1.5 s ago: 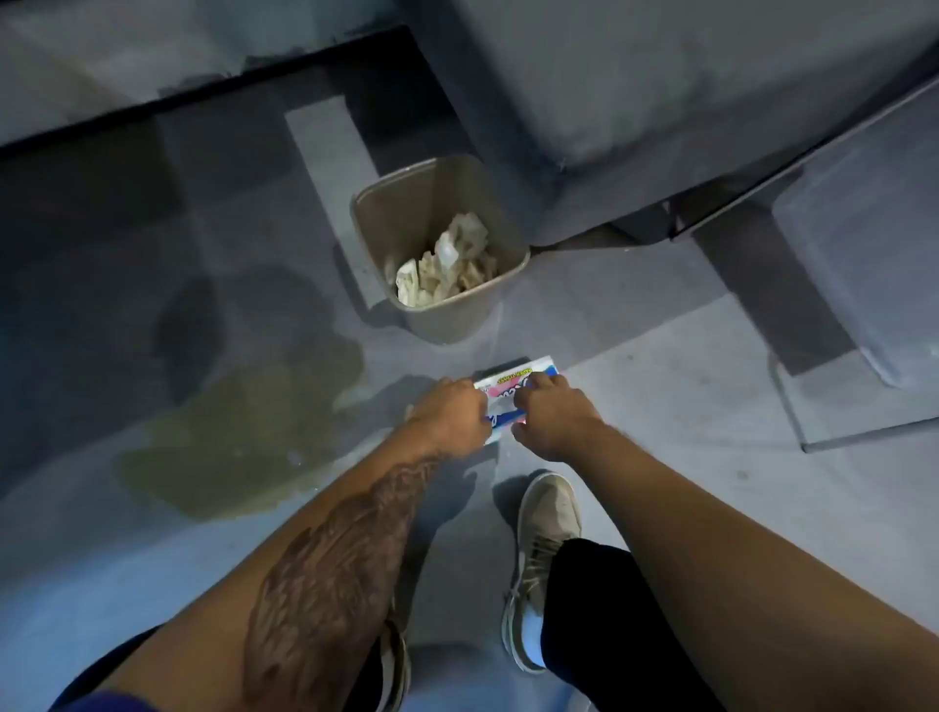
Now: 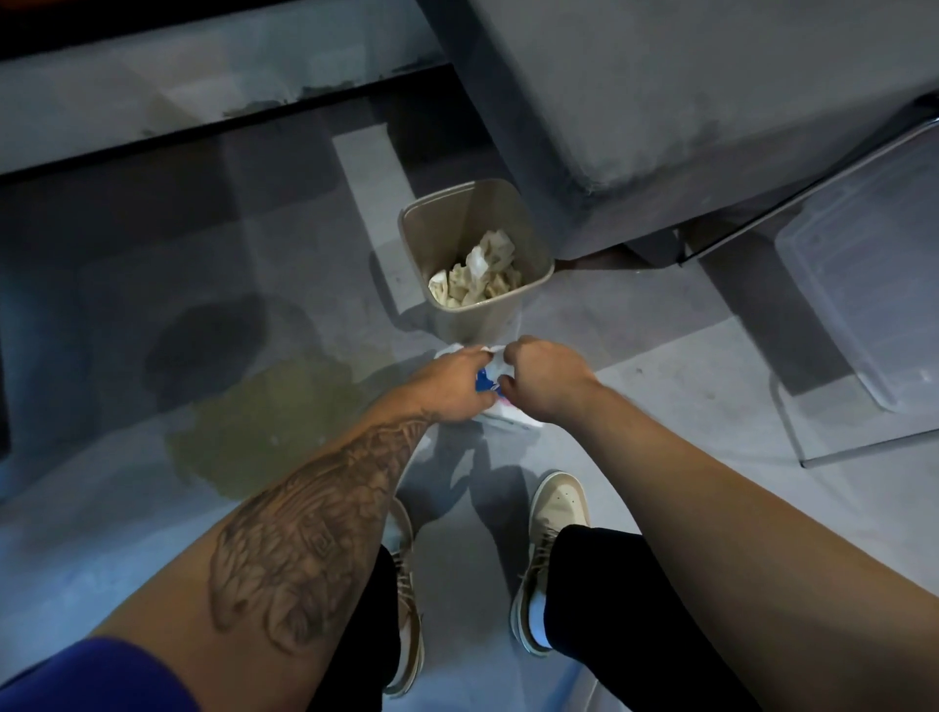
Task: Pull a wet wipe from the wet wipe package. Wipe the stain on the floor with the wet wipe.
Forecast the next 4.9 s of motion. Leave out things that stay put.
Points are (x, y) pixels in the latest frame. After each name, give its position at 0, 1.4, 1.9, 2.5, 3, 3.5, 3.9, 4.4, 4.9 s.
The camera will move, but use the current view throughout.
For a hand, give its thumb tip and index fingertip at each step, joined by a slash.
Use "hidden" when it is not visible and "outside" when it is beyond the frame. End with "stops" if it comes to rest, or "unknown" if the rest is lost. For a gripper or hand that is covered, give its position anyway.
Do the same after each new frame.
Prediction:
blue and white wipe package: (496, 388) (481, 375) (481, 375) (481, 375) (498, 380) (498, 382) (482, 383) stops
white layered wet wipes: (500, 364) (439, 330) (330, 329) (325, 331) (339, 331) (315, 341) (158, 349) (49, 507) (173, 505)
left hand: (498, 394)/(492, 358) (452, 291)/(422, 263) (298, 321)/(297, 318) (304, 322)/(304, 320) (320, 321)/(322, 318) (291, 332)/(301, 327) (119, 418)/(154, 407) outside/(5, 475) (116, 523)/(128, 509)
right hand: (502, 371)/(508, 359) (506, 279)/(483, 280) (473, 374)/(474, 369) (486, 365)/(496, 359) (519, 315)/(520, 325) (468, 239)/(470, 264) (223, 226)/(244, 222) (104, 403)/(106, 405) (216, 507)/(224, 492)

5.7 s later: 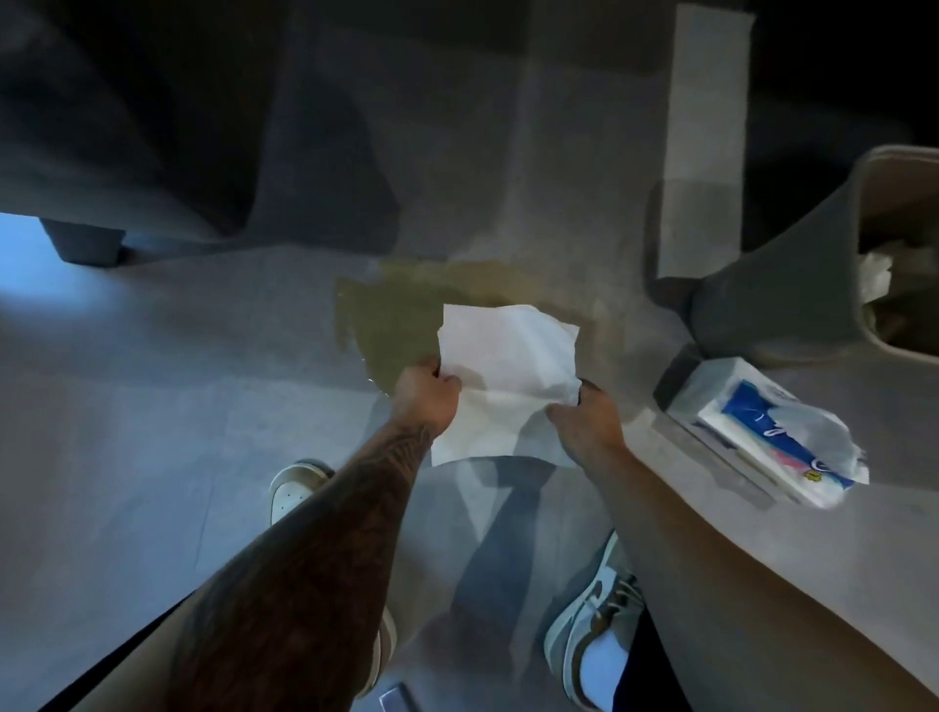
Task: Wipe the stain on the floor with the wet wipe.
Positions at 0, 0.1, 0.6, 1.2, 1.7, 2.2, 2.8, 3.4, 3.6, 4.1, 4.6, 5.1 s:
white layered wet wipes: (506, 383) (499, 381) (487, 377) (485, 381) (487, 403) (489, 378) (492, 384) (491, 398) (487, 392) (500, 393) (501, 381) (497, 420)
left hand: (454, 380)/(454, 372) (459, 387)/(435, 362) (457, 412)/(475, 359) (458, 406)/(472, 352) (452, 419)/(473, 395) (453, 364)/(460, 321) (435, 414)/(464, 378) (452, 406)/(468, 393) (479, 407)/(479, 398) (421, 412)/(422, 401) (425, 462)/(385, 402) (418, 461)/(385, 400)
right hand: (554, 408)/(566, 388) (543, 398)/(566, 376) (495, 415)/(494, 367) (503, 417)/(500, 363) (519, 424)/(504, 400) (525, 354)/(526, 331) (538, 385)/(523, 367) (514, 396)/(511, 387) (501, 391)/(500, 394) (514, 387)/(513, 376) (501, 408)/(499, 374) (510, 440)/(505, 403)

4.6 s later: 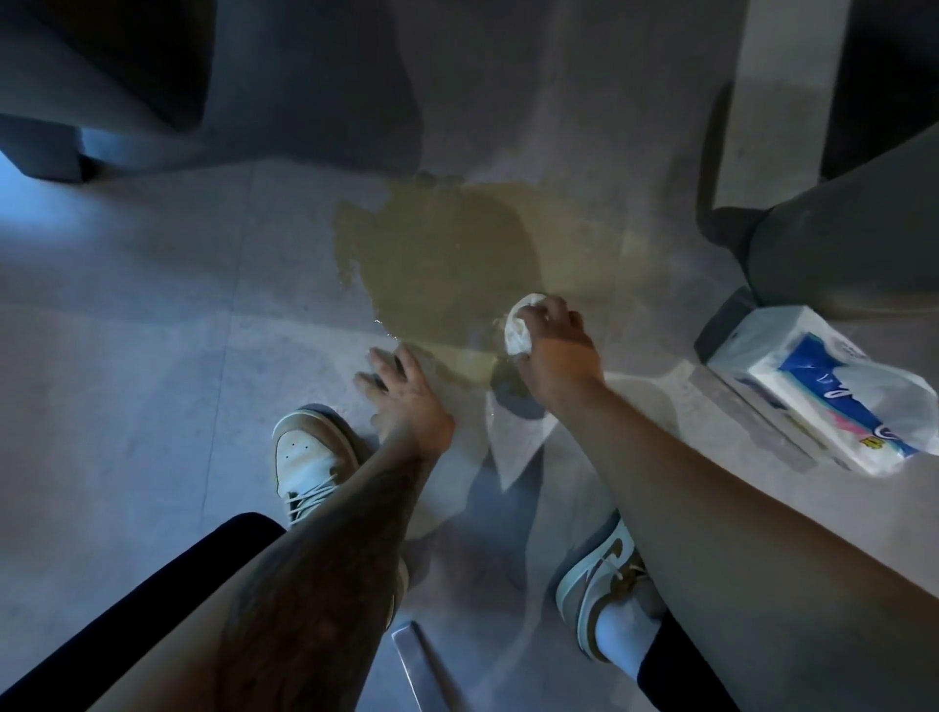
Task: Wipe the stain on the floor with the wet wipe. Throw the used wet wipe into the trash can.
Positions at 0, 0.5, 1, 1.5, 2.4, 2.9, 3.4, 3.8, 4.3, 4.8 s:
white layered wet wipes: (524, 326) (520, 369) (533, 311) (524, 314) (566, 333) (519, 391) (514, 377) (569, 298) (925, 158) (861, 233)
beige plastic trash can: (854, 235) (854, 235) (854, 235) (854, 235) (854, 235) (854, 235) (854, 235) (854, 235) (854, 235) outside
left hand: (438, 411)/(394, 346) (430, 409)/(394, 344) (429, 410)/(394, 343) (431, 409)/(395, 341) (429, 408)/(394, 343) (430, 408)/(394, 342) (428, 410)/(395, 344) (521, 319)/(507, 290) outside outside
right hand: (522, 356)/(522, 318) (532, 391)/(527, 350) (553, 311)/(547, 316) (530, 335)/(527, 302) (576, 353)/(570, 323) (541, 409)/(528, 384) (527, 392)/(518, 375) (597, 320)/(585, 293) outside outside

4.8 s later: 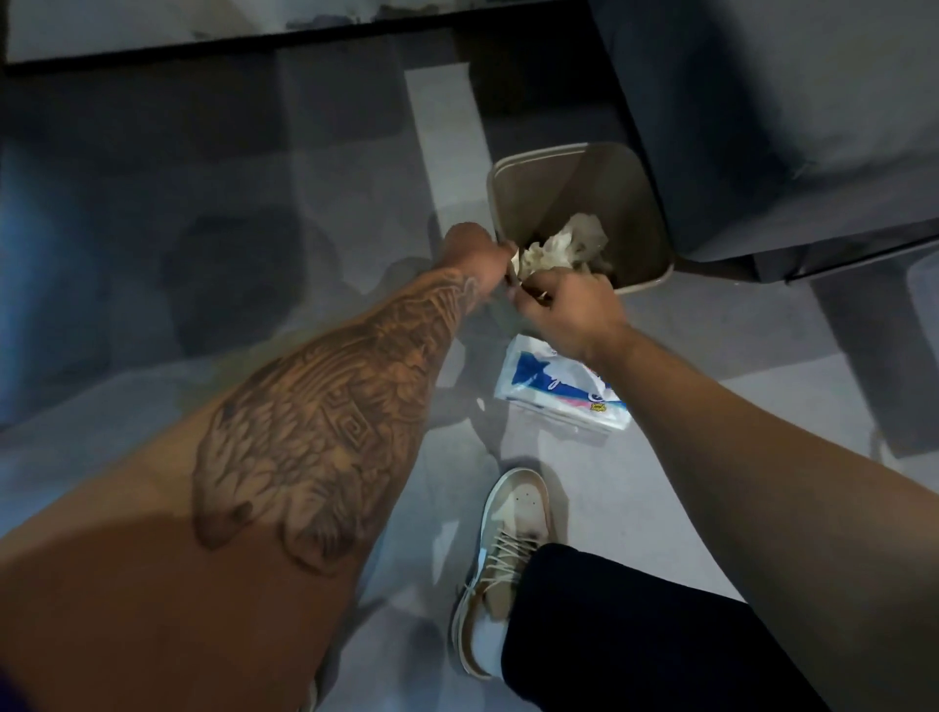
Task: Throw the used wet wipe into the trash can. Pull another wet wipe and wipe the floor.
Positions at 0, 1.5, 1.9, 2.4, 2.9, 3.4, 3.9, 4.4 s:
blue and white wipe package: (563, 383) (553, 383) (550, 383) (572, 400) (569, 404) (569, 404) (561, 401) (527, 421)
white layered wet wipes: hidden hidden (560, 363) (585, 365) (519, 368) (456, 402) (431, 412) (402, 414)
beige plastic trash can: (575, 228) (494, 243) stops
left hand: (516, 249)/(500, 260) (507, 393)/(507, 390) (536, 395)/(528, 354) (568, 395)/(555, 329) (503, 356)/(487, 356) (439, 389)/(423, 396) (415, 397)/(403, 398) (382, 405)/(381, 408)
right hand: (511, 287)/(521, 300) (560, 384)/(570, 352) (581, 377)/(575, 361) (610, 353)/(601, 335) (571, 356)/(567, 321) (576, 379)/(577, 379) (625, 310)/(627, 321) (523, 322)/(525, 327)

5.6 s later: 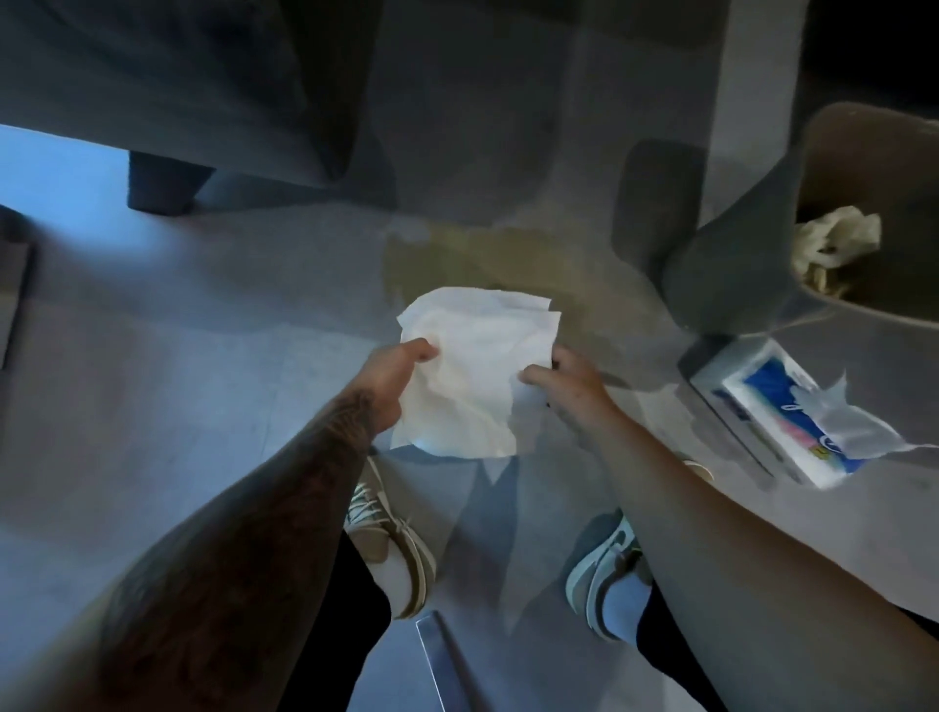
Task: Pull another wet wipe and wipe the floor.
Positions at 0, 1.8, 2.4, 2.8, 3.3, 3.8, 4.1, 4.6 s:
white layered wet wipes: (474, 370) (431, 254) (429, 264) (434, 274) (441, 289) (451, 304) (457, 315) (463, 322)
left hand: (438, 351)/(442, 351) (425, 259)/(404, 232) (421, 269)/(401, 232) (431, 283)/(408, 247) (440, 303)/(415, 263) (444, 321)/(422, 284) (452, 334)/(428, 298) (461, 346)/(435, 299)
right hand: (524, 373)/(522, 357) (462, 218)/(465, 212) (453, 237)/(431, 213) (464, 254)/(438, 223) (466, 286)/(446, 243) (472, 306)/(456, 261) (480, 310)/(459, 268) (497, 326)/(467, 280)

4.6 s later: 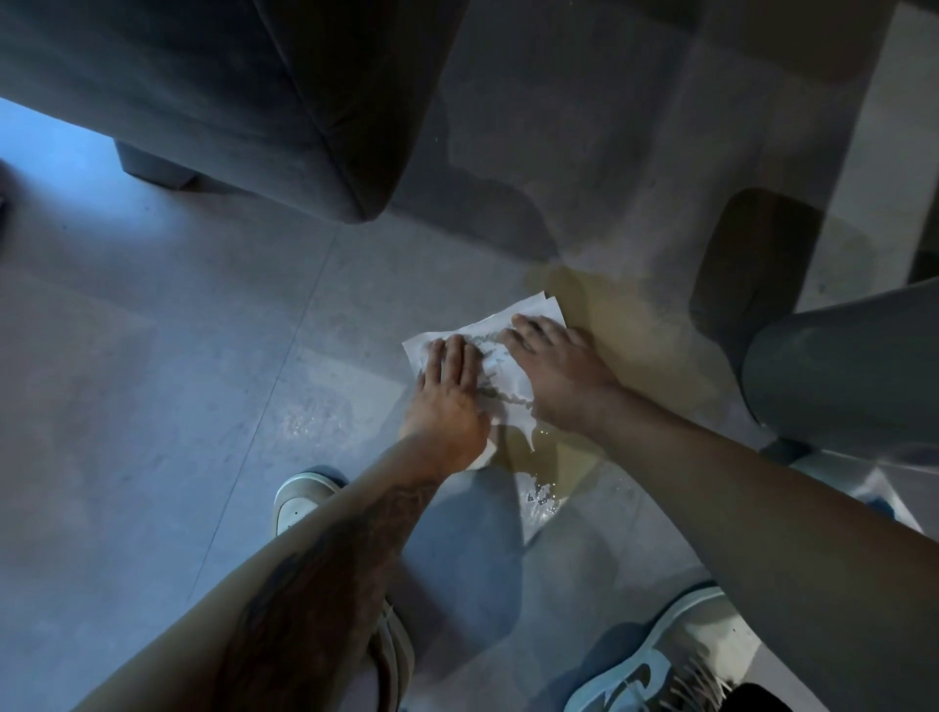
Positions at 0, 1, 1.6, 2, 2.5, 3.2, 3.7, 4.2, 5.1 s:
white layered wet wipes: (494, 377) (502, 365) (493, 357) (498, 367) (497, 366) (496, 377) (500, 377) (542, 376) outside
left hand: (488, 406)/(466, 343) (454, 404)/(476, 378) (442, 395)/(459, 362) (450, 377)/(460, 371) (442, 361)/(448, 360) (482, 416)/(498, 410) (477, 394)/(488, 355) (514, 369)/(518, 363) outside
right hand: (535, 389)/(509, 327) (539, 382)/(542, 377) (546, 370)/(536, 353) (551, 383)/(546, 366) (543, 373)/(541, 354) (510, 383)/(523, 385) (514, 389)/(521, 378) (554, 387)/(541, 368) outside

